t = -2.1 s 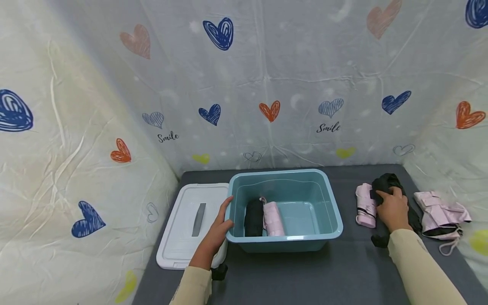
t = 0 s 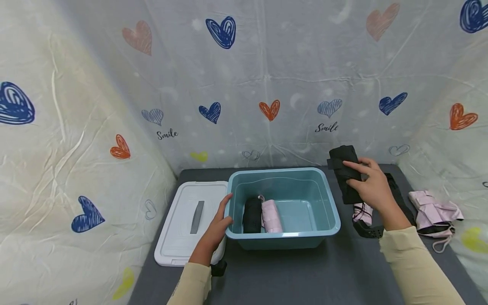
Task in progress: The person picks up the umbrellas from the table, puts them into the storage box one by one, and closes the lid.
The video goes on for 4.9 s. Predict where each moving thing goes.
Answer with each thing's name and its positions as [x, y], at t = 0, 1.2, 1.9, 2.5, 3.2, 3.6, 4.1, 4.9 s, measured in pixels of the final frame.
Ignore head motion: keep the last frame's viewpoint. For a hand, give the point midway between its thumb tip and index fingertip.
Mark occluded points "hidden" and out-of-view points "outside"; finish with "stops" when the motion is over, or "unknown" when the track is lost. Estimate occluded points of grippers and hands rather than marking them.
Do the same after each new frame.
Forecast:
short black folded umbrella: [348, 175] [300, 187] [288, 195] [285, 203] [288, 215] [293, 216] stops
right hand: [329, 170] [281, 183] [270, 192] [268, 198] [273, 201] [273, 196] [279, 193] [296, 184]

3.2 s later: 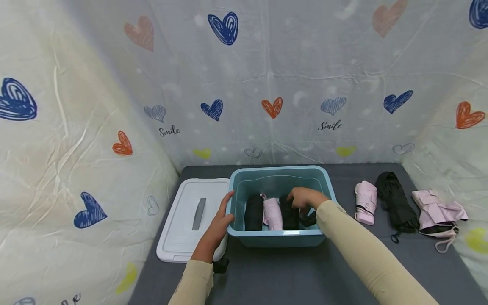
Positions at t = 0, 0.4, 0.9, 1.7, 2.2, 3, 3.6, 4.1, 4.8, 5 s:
right hand: [274, 200] [274, 195] [281, 192] [298, 182] [314, 178] [333, 184] [339, 190] [339, 196] stops

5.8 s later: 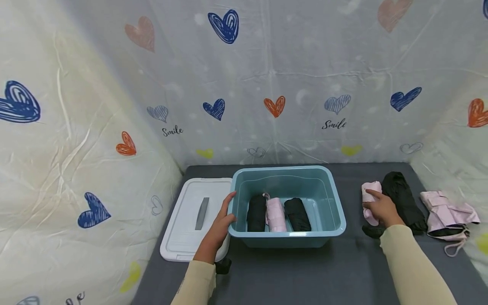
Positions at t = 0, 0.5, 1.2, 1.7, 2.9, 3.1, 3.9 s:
pink folded umbrella with dark strap: [371, 202] [363, 194] [351, 183] [338, 183] [308, 191] [305, 192] [305, 198]
right hand: [348, 195] [341, 186] [329, 178] [318, 180] [289, 192] [287, 195] [285, 200]

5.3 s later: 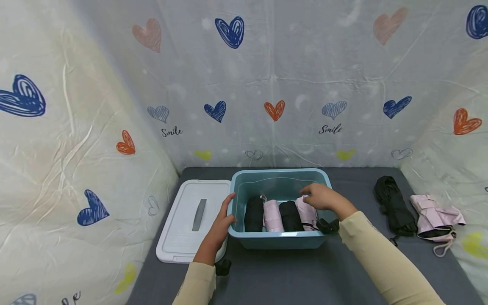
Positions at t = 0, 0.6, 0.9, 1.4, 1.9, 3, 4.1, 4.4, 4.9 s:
right hand: [285, 195] [290, 189] [298, 182] [310, 175] [322, 174] [345, 181] [363, 192] [364, 197] [365, 204]

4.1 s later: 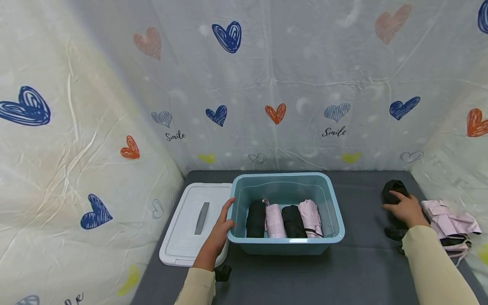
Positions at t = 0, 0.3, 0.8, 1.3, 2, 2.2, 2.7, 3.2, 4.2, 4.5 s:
long black folded umbrella: [403, 210] [403, 210] [402, 210] [401, 215] [392, 216] [386, 212] [373, 201] [359, 194] [331, 187] [319, 186]
right hand: [369, 196] [370, 202] [371, 209] [372, 211] [365, 207] [360, 202] [350, 194] [336, 191] [310, 186] [300, 187]

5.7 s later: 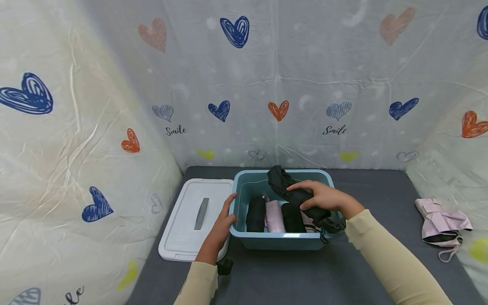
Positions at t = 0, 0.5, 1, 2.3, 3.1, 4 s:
long black folded umbrella: [297, 194] [295, 198] [295, 202] [294, 211] stops
right hand: [278, 196] [275, 199] [276, 203] [289, 197] [309, 189] [337, 184]

